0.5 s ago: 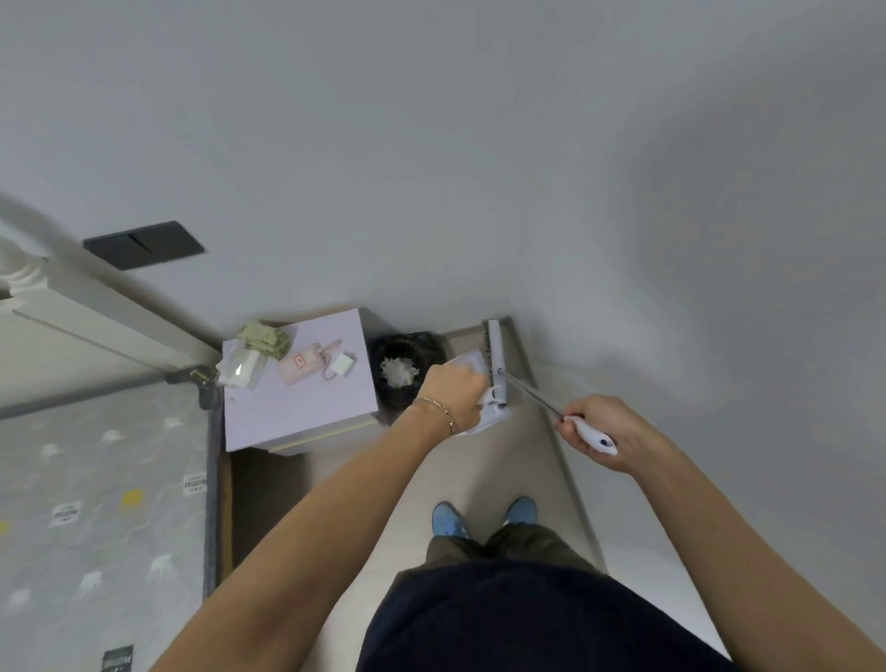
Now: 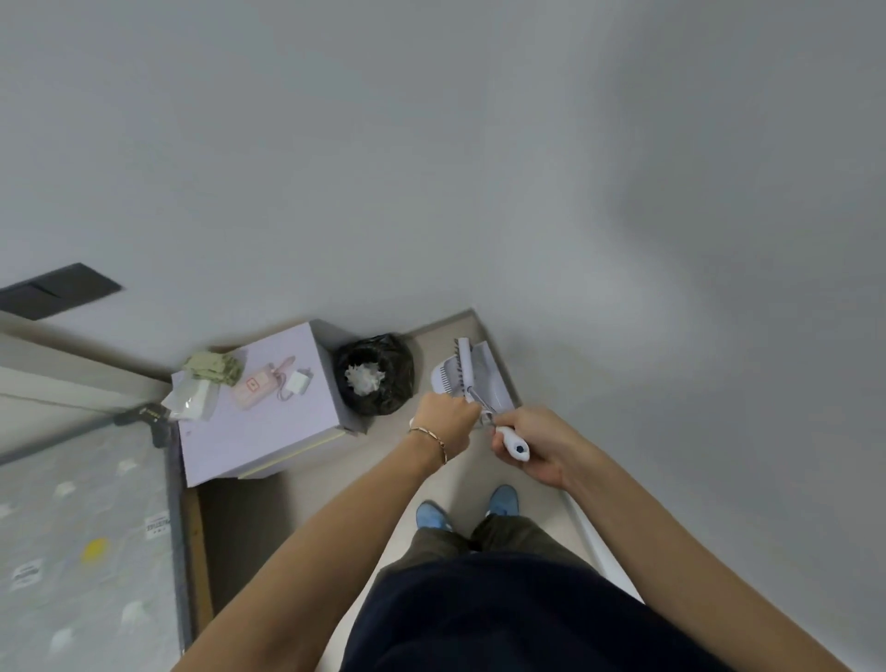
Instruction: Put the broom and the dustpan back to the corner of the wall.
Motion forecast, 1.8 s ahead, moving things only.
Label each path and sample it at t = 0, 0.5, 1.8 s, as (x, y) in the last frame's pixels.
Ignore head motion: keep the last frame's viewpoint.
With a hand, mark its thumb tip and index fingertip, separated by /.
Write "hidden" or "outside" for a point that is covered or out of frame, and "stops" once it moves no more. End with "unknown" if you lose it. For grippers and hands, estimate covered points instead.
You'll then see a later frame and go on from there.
white broom with metal handle: (482, 403) (505, 402) (415, 266)
pale lavender long-handled dustpan: (471, 382) (489, 376) (428, 293)
left hand: (461, 423)/(463, 419) (489, 414)/(493, 415) (402, 271)/(409, 275)
right hand: (493, 425)/(485, 421) (517, 421)/(506, 420) (400, 276)/(422, 252)

